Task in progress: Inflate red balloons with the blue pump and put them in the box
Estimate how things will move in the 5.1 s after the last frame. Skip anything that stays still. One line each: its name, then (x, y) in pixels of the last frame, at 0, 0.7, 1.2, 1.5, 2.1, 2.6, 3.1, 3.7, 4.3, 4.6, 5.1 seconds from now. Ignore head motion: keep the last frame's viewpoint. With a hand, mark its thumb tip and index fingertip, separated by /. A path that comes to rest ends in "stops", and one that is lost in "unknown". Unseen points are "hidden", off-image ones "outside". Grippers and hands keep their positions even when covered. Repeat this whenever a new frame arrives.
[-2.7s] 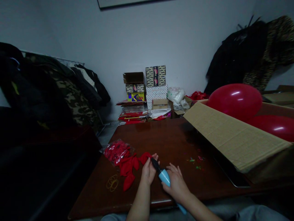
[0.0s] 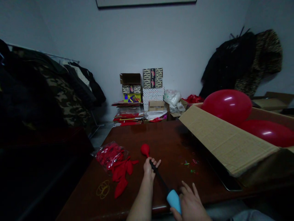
blue hand pump: (172, 198) (160, 179) (169, 188) (168, 186) (162, 180) (170, 188) (159, 173) (165, 183) (159, 176) (156, 174) (167, 189)
small red balloon: (145, 150) (142, 142) (139, 140) (140, 139) (142, 138) (139, 138) (143, 137) (135, 135) (140, 137) (141, 137) (137, 138)
left hand: (151, 158)/(150, 160) (148, 152)/(148, 154) (144, 147)/(144, 149) (145, 146)/(145, 148) (147, 146)/(147, 148) (145, 145)/(145, 147) (148, 146)/(148, 148) (142, 142)/(142, 145) (146, 145)/(146, 148) (144, 145)/(145, 148) (142, 144)/(141, 148)
right hand: (173, 206)/(178, 199) (156, 174)/(160, 171) (170, 195)/(173, 187) (167, 189)/(170, 181) (158, 176)/(164, 170) (171, 193)/(173, 184) (154, 167)/(159, 162) (166, 193)/(170, 185) (156, 173)/(161, 168) (152, 170)/(158, 167) (170, 199)/(172, 190)

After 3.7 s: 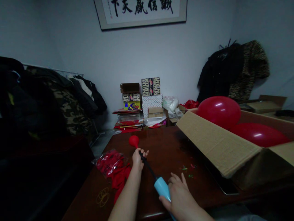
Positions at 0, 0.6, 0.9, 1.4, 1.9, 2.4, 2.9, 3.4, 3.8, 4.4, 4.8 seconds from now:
blue hand pump: (161, 187) (156, 181) (153, 178) (164, 192) (153, 178) (160, 180) (161, 184) (165, 195) (159, 186) (158, 185) (162, 193)
small red balloon: (134, 141) (138, 143) (139, 143) (136, 144) (137, 143) (144, 151) (145, 161) (141, 152) (141, 150) (136, 146) (133, 145)
left hand: (140, 148)/(140, 151) (144, 151)/(144, 154) (143, 151)/(143, 153) (140, 150)/(140, 153) (143, 151)/(143, 154) (146, 156)/(146, 155) (148, 159)/(148, 161) (143, 157)/(142, 159) (144, 158)/(144, 159) (141, 154)/(141, 156) (136, 152)/(135, 153)
right hand: (161, 196)/(167, 188) (153, 177)/(158, 172) (149, 174)/(156, 172) (165, 200)/(168, 193) (150, 172)/(155, 172) (156, 175)/(162, 172) (157, 179)/(164, 177) (165, 198)/(170, 194) (156, 182)/(162, 179) (154, 183)/(161, 179) (162, 196)/(166, 191)

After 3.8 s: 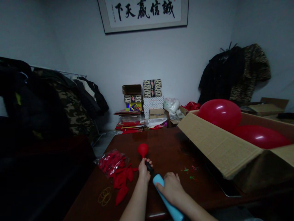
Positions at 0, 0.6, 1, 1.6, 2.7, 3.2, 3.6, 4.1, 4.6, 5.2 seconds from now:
blue hand pump: (161, 186) (160, 185) (164, 192) (155, 179) (165, 191) (160, 183) (156, 181) (162, 190) (161, 185) (158, 183)
small red balloon: (143, 150) (138, 146) (135, 145) (141, 142) (134, 147) (140, 146) (140, 145) (133, 144) (136, 143) (140, 146)
left hand: (146, 158)/(146, 159) (143, 154)/(143, 156) (138, 152)/(137, 153) (143, 151)/(143, 154) (139, 153)/(138, 156) (144, 153)/(145, 156) (144, 153)/(144, 156) (137, 151)/(137, 153) (140, 151)/(140, 153) (144, 155)/(144, 157)
right hand: (158, 182)/(163, 179) (156, 183)/(163, 179) (164, 195)/(167, 190) (151, 174)/(156, 172) (165, 194)/(168, 190) (156, 176)/(161, 176) (153, 186)/(159, 177) (168, 211)/(172, 197) (162, 195)/(166, 183) (155, 186)/(162, 179)

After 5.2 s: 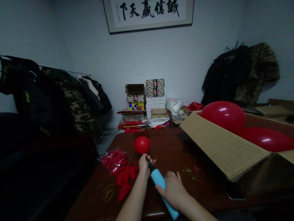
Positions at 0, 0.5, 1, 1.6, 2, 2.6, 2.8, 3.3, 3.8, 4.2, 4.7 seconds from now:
blue hand pump: (160, 182) (167, 193) (163, 187) (156, 179) (166, 195) (165, 190) (163, 186) (162, 187) (170, 195) (167, 191) (161, 182)
small red balloon: (142, 145) (137, 146) (134, 143) (139, 144) (134, 147) (140, 145) (144, 144) (143, 146) (139, 149) (140, 146) (144, 146)
left hand: (146, 154)/(146, 156) (140, 152)/(139, 154) (140, 150)/(139, 153) (144, 151)/(143, 154) (139, 153)/(138, 155) (144, 153)/(144, 156) (147, 154)/(147, 157) (145, 155)/(145, 157) (143, 154)/(142, 156) (144, 153)/(143, 155) (148, 154)/(148, 156)
right hand: (157, 185)/(164, 179) (173, 212)/(176, 200) (165, 198)/(168, 187) (153, 180)/(159, 176) (171, 211)/(175, 199) (168, 199)/(170, 192) (163, 189)/(166, 184) (162, 195)/(167, 186) (175, 210)/(179, 201) (171, 202)/(173, 192) (158, 179)/(164, 178)

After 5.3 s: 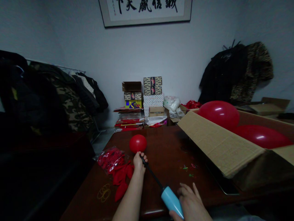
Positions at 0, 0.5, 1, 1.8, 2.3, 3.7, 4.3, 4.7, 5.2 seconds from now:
blue hand pump: (167, 195) (166, 187) (164, 180) (161, 180) (165, 190) (168, 200) (161, 186) (166, 186) (163, 187)
small red balloon: (138, 144) (140, 144) (144, 143) (143, 146) (135, 146) (143, 151) (145, 149) (142, 153) (147, 151)
left hand: (141, 151)/(140, 153) (144, 151)/(144, 153) (148, 152)/(148, 154) (146, 152)/(146, 154) (140, 149)/(139, 151) (149, 162)/(149, 164) (149, 161)/(150, 162) (152, 163)/(151, 162) (151, 160)/(152, 164)
right hand: (173, 212)/(177, 204) (168, 196)/(171, 189) (162, 179)/(166, 174) (160, 183)/(165, 178) (168, 200)/(171, 192) (170, 210)/(175, 203) (159, 184)/(165, 180) (164, 184)/(169, 182) (162, 185)/(166, 186)

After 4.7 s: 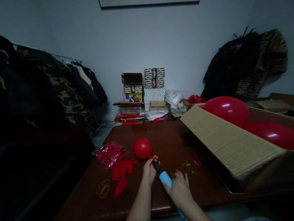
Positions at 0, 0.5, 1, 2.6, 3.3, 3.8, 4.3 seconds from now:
blue hand pump: (168, 183) (165, 184) (176, 202) (177, 205) (164, 185) (176, 204) (176, 204)
right hand: (166, 182)/(171, 179) (164, 183)/(168, 183) (181, 216)/(185, 209) (181, 218)/(185, 211) (161, 183)/(166, 178) (184, 220)/(185, 213) (183, 218)/(184, 214)

